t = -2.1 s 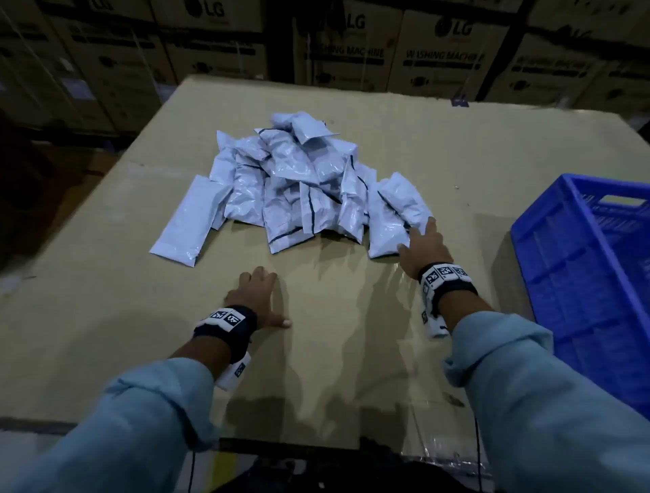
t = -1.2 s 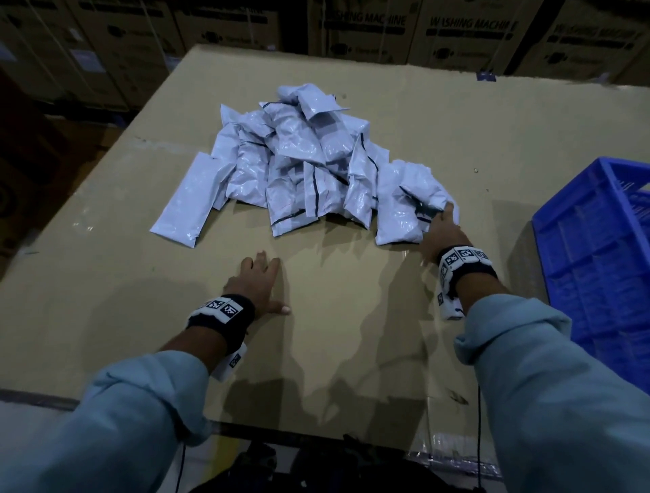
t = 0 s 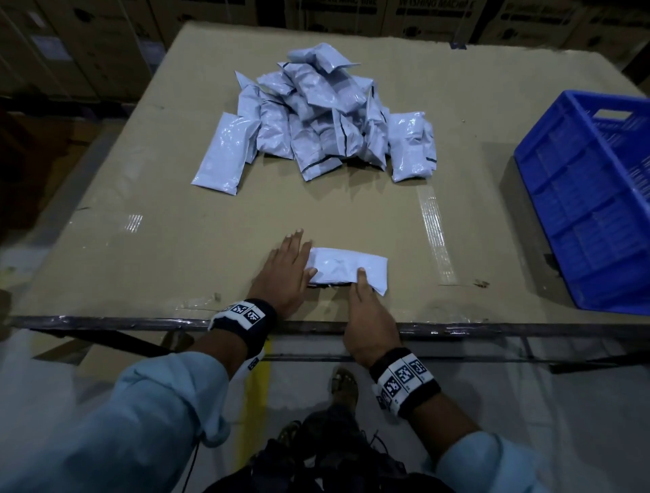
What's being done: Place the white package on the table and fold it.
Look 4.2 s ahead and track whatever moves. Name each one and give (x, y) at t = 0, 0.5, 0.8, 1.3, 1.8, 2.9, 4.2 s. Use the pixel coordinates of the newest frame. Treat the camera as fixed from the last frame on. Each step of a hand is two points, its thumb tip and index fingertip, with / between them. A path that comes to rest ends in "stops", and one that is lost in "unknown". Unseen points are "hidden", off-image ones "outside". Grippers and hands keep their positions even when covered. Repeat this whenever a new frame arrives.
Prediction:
left hand: (313, 267)/(308, 242) (319, 280)/(325, 255) (319, 283)/(322, 261) (321, 283)/(326, 263) (321, 284)/(327, 264) (329, 278)/(319, 255) (319, 286)/(326, 262)
right hand: (359, 327)/(357, 283) (368, 299)/(369, 276) (342, 290)/(351, 264) (341, 294)/(350, 268) (341, 292)/(349, 268) (351, 290)/(363, 262) (346, 293)/(349, 264)

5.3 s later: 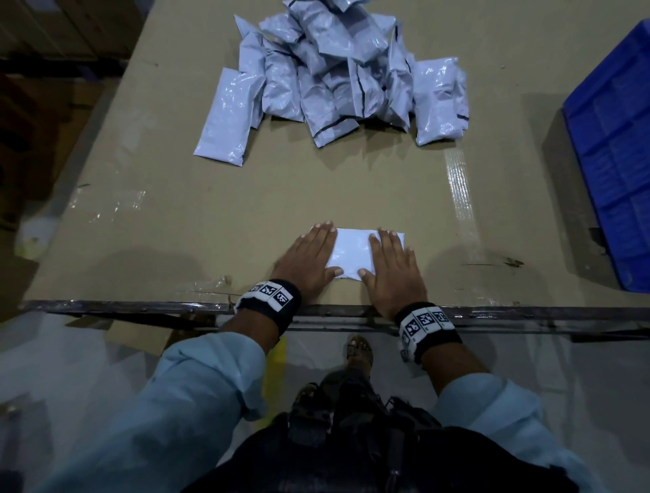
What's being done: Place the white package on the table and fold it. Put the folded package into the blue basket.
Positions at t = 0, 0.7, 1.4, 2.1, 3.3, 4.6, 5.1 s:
white plastic package: (353, 252) (354, 253) (355, 253) (352, 254) (412, 226) outside outside
left hand: (340, 268)/(330, 233) (342, 262)/(333, 232) (342, 261)/(337, 234) (344, 268)/(334, 224) (379, 219)/(377, 209) outside outside
right hand: (363, 271)/(376, 239) (363, 268)/(376, 237) (368, 270)/(371, 239) (365, 263)/(376, 227) (443, 232)/(449, 238) outside outside

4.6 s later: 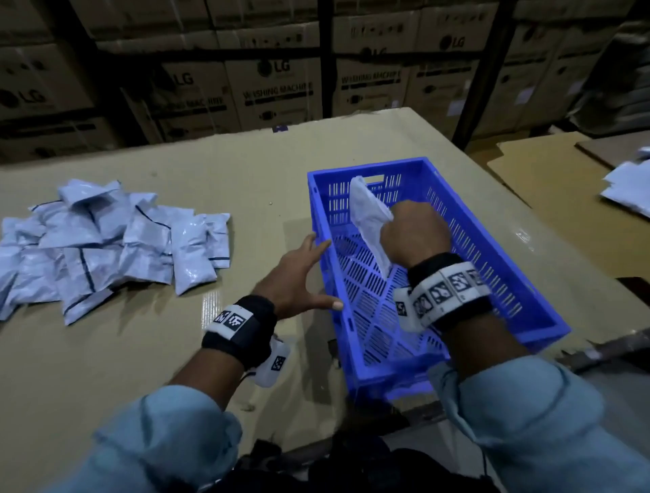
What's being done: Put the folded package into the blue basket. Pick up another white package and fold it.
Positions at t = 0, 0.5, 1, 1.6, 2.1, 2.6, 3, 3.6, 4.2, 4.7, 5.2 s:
white plastic package: (371, 221) (354, 253) (347, 261) (348, 264) hidden hidden hidden hidden hidden hidden hidden
white plastic package: (192, 253) (192, 253) (192, 253) (192, 253) (192, 253) (192, 253) (192, 253) (190, 249) (185, 296) (142, 378) (128, 430)
left hand: (345, 305)/(329, 236) (354, 304)/(334, 239) (358, 306)/(336, 240) (358, 306)/(335, 240) (307, 281)/(294, 250) (141, 318)/(135, 298) (79, 393)/(63, 353) (76, 404)/(72, 340) (81, 402)/(76, 353) (53, 421)/(49, 395) (89, 453)/(93, 411)
right hand: (394, 223)/(396, 228) (370, 266)/(371, 268) (346, 277)/(343, 280) (356, 265)/(357, 262) (368, 213)/(375, 207) (217, 242)/(236, 231) (173, 293)/(185, 280) (172, 296)/(181, 270) (181, 342)/(191, 297) (164, 427)/(159, 369) (97, 466)/(131, 409)

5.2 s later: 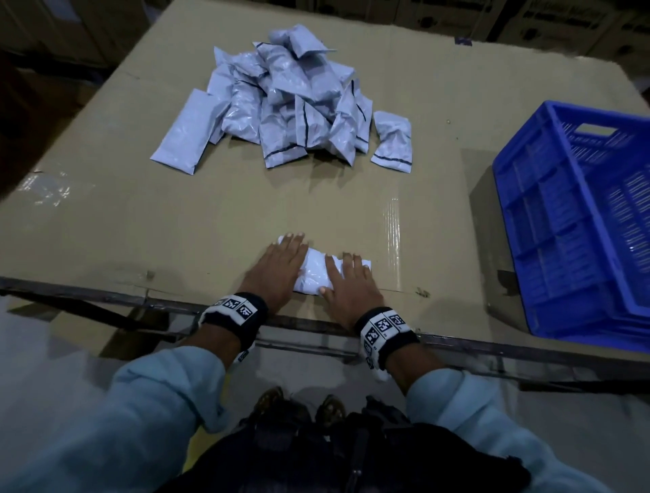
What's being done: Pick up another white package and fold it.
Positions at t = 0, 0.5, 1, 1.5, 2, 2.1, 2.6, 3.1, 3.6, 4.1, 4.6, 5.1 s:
left hand: (293, 274)/(299, 245) (290, 281)/(303, 256) (296, 278)/(308, 252) (306, 278)/(306, 255) (302, 278)/(308, 254) (301, 279)/(307, 258) (305, 272)/(309, 252) (307, 274)/(309, 250) (305, 279)/(308, 254) (306, 273)/(308, 248) (306, 270)/(307, 255) (308, 265)/(309, 241)

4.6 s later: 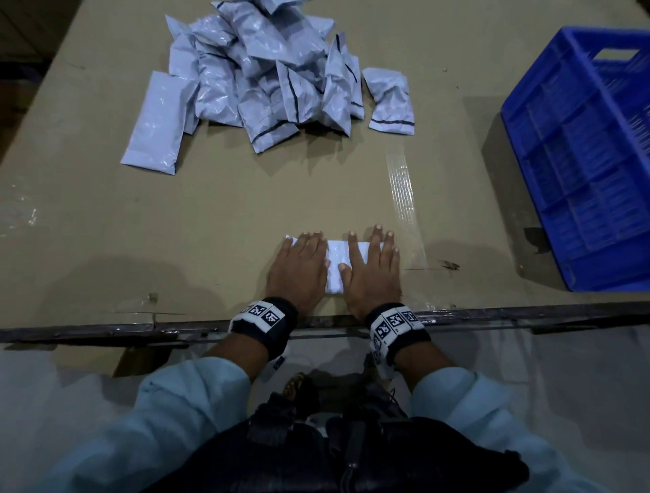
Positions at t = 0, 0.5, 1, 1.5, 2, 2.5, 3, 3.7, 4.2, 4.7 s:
left hand: (324, 263)/(320, 245) (325, 257)/(319, 229) (328, 263)/(323, 235) (327, 273)/(327, 246) (328, 280)/(327, 250) (325, 283)/(325, 252) (325, 284)/(326, 253) (325, 286)/(327, 260) (324, 288)/(328, 258) (318, 287)/(318, 251)
right hand: (346, 264)/(355, 235) (349, 267)/(354, 239) (346, 275)/(348, 245) (355, 263)/(359, 236) (352, 265)/(363, 235) (352, 268)/(362, 237) (354, 273)/(363, 242) (357, 285)/(364, 255) (356, 286)/(363, 254) (353, 287)/(376, 254)

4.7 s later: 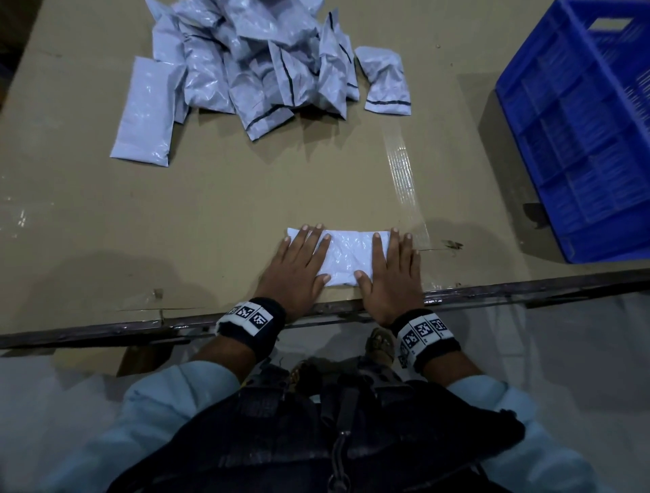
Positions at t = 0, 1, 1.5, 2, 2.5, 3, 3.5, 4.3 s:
white plastic package: (345, 257) (341, 254) (342, 255) (342, 254) (342, 255) (338, 256) (353, 257) outside
left hand: (325, 274)/(323, 238) (325, 271)/(335, 237) (335, 270)/(330, 235) (337, 267)/(329, 232) (328, 271)/(333, 238) (320, 268)/(284, 232) (317, 256)/(303, 231) (538, 54)/(533, 19)
right hand: (359, 271)/(380, 238) (355, 264)/(353, 233) (350, 268)/(355, 234) (352, 260)/(356, 232) (355, 266)/(353, 235) (364, 256)/(381, 230) (373, 265)/(385, 241) outside

